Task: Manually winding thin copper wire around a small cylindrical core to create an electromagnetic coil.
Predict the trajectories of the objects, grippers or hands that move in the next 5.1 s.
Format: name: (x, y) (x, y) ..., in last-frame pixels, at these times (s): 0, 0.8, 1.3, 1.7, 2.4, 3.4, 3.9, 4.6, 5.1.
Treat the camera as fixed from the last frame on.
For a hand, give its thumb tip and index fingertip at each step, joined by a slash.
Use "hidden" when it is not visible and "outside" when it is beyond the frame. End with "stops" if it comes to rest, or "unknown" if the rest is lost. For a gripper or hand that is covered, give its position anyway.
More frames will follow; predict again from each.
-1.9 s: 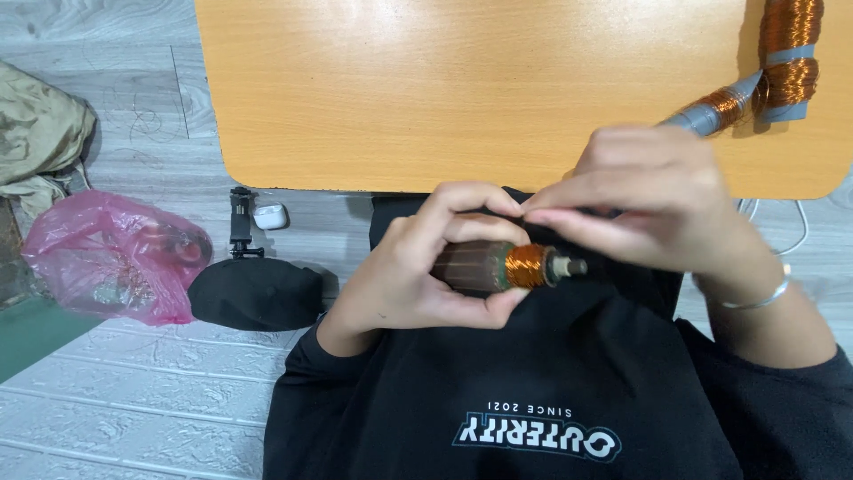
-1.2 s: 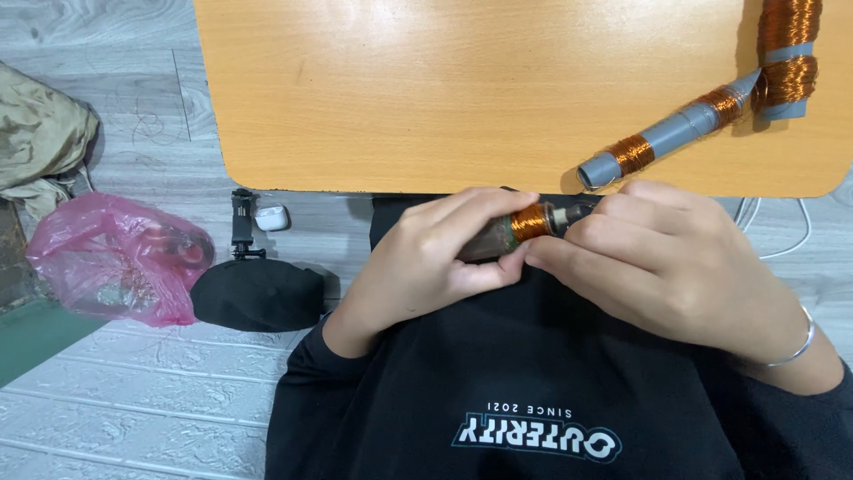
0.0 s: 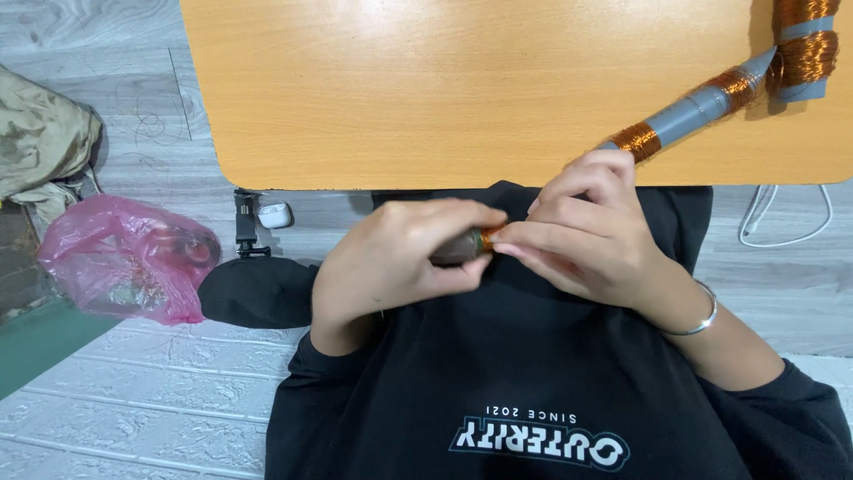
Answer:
brown cylindrical rotor core with copper coil: (469, 244) (496, 269) (471, 182) (496, 209) (430, 226) (395, 239) (316, 249) (312, 265) (443, 248)
thin copper wire strand: (520, 238) (530, 245) (555, 181) (549, 199) (541, 223) (513, 224) (478, 199) (411, 220) (499, 208)
left hand: (483, 258)/(495, 224) (505, 294)/(507, 248) (494, 200)/(491, 153) (509, 221)/(510, 178) (468, 240)/(451, 186) (430, 261)/(413, 202) (341, 273)/(321, 212) (349, 282)/(322, 231) (482, 276)/(479, 215)
right hand: (504, 241)/(499, 234) (516, 232)/(519, 222) (539, 201)/(519, 212) (549, 228)/(544, 229) (542, 187)/(587, 113) (534, 190)/(539, 162) (570, 144)/(573, 152) (587, 241)/(627, 118) (530, 242)/(512, 229)

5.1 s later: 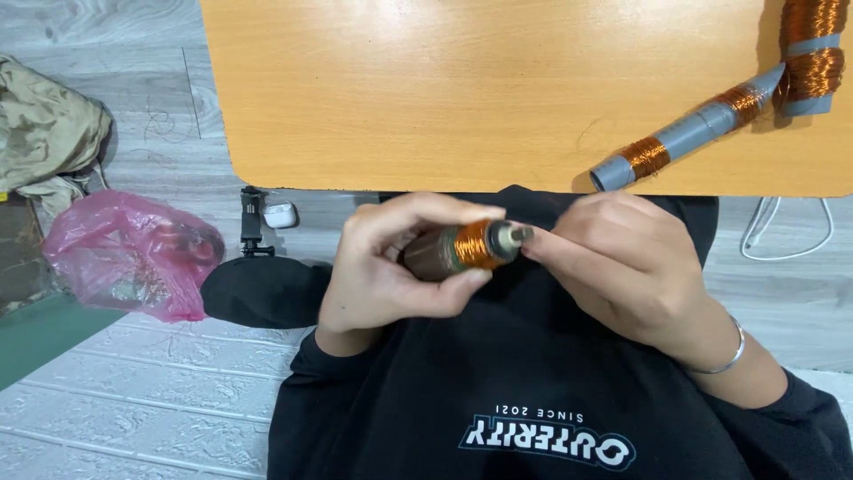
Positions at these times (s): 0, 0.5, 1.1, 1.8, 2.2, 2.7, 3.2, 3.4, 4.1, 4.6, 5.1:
brown cylindrical rotor core with copper coil: (456, 248) (502, 218) (515, 279) (493, 226) (521, 235) (501, 257) (502, 225) (509, 216) (502, 256) (504, 203) (509, 255)
thin copper wire strand: (511, 211) (598, 203) (568, 221) (533, 241) (531, 235) (529, 227) (537, 235) (540, 234) (526, 225) stops
left hand: (492, 277)/(492, 217) (520, 239)/(521, 184) (525, 300)/(533, 254) (524, 243)/(515, 192) (539, 259)/(537, 208) (523, 287)/(521, 221) (530, 244)/(519, 191) (531, 233)/(521, 182) (521, 289)/(517, 213) (521, 224)/(518, 167) (519, 282)/(522, 227)
right hand: (540, 246)/(523, 232) (583, 230)/(539, 224) (552, 256)/(538, 244) (549, 246)/(546, 238) (576, 250)/(552, 245) (545, 219)/(537, 208) (561, 239)/(549, 233) (564, 245)/(561, 239) (544, 211)/(536, 202) (546, 222)/(547, 217) (540, 219)/(539, 208)

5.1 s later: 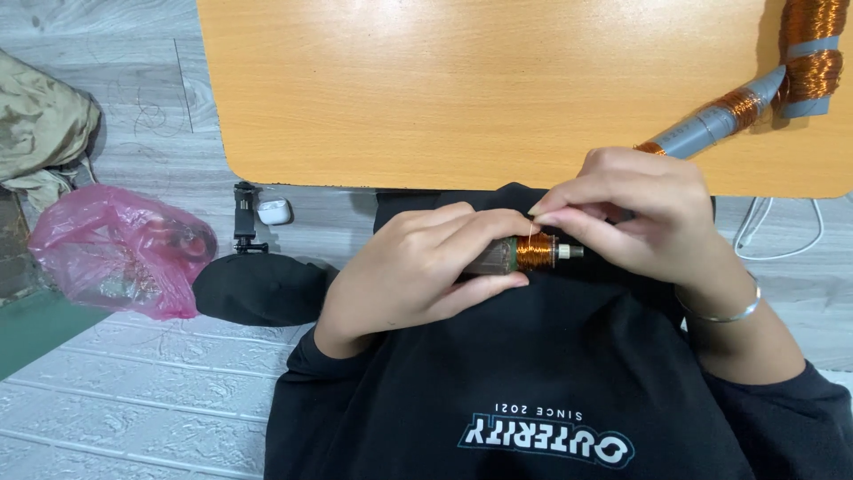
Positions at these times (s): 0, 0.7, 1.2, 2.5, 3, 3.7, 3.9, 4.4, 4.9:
brown cylindrical rotor core with copper coil: (513, 253) (504, 199) (512, 257) (480, 220) (466, 176) (482, 221) (469, 210) (380, 171) (142, 184)
long pointed gray pipe spool with copper wire: (692, 135) (692, 135) (692, 135) (692, 135) (692, 135) (692, 135) (692, 135) (692, 135) (731, 88)
thin copper wire strand: (532, 225) (530, 212) (536, 220) hidden (494, 180) (506, 189) (504, 173) (497, 129) (397, 112)
left hand: (523, 281)/(526, 225) (523, 225)/(518, 165) (526, 298)/(543, 231) (502, 256)/(505, 180) (497, 196)/(488, 135) (493, 245)/(492, 197) (493, 228)/(502, 175) (413, 178)/(398, 130) (166, 168)/(119, 143)
right hand: (544, 217)/(543, 207) (551, 220)/(545, 213) (543, 210)/(543, 203) (529, 182)/(516, 178) (506, 189)/(501, 180) (517, 180)/(505, 177) (515, 182)/(504, 174) (566, 44)/(532, 18) unknown

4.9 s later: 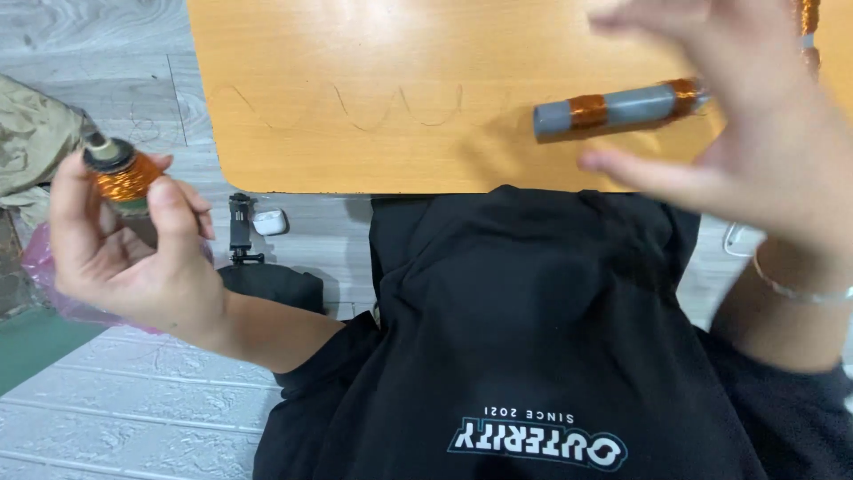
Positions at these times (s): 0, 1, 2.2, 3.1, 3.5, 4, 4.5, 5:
brown cylindrical rotor core with copper coil: (129, 193) (59, 290) (536, 400) (548, 356) (533, 387) (544, 343) (535, 360) (537, 297)
long pointed gray pipe spool with copper wire: (696, 128) (741, 12) outside stops
thin copper wire strand: (380, 117) hidden (847, 238) (721, 221) (669, 216) (679, 194) (688, 187) (689, 209)
left hand: (153, 177)/(105, 153) (63, 280)/outside (585, 419)/(594, 366) (552, 360)/(576, 332) (571, 411)/(590, 360) (567, 344)/(587, 308) (552, 383)/(570, 335) (540, 303)/(559, 267)

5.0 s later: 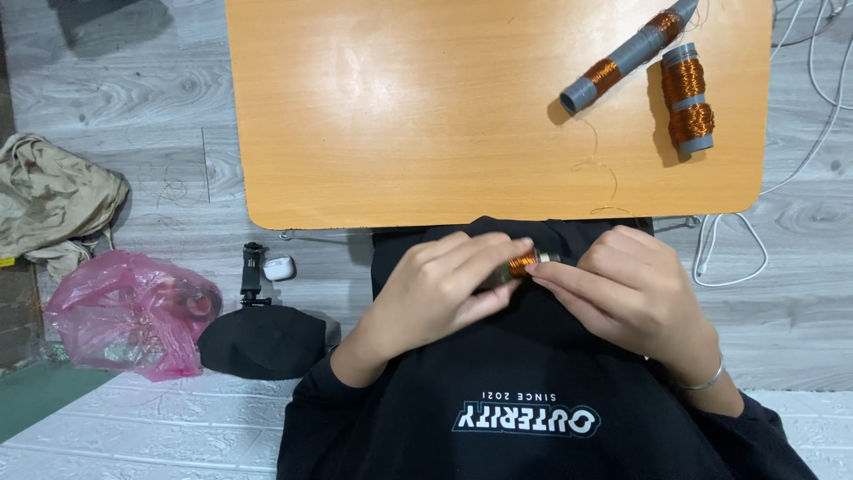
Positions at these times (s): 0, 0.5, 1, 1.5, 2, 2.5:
brown cylindrical rotor core with copper coil: (510, 269) (512, 305) (492, 242) (508, 255) (495, 266) (504, 248)
thin copper wire strand: (608, 193) (577, 197) (633, 180) (640, 176) (626, 179) (622, 187)
left hand: (514, 277)/(524, 242) (521, 320)/(529, 266) (515, 255)/(512, 212) (526, 273)/(521, 236) (517, 291)/(523, 237) (520, 261)/(524, 224)
right hand: (540, 276)/(537, 264) (533, 283)/(534, 282) (535, 241)/(533, 237) (541, 260)/(540, 247) (534, 248)/(529, 242) (538, 260)/(537, 257)

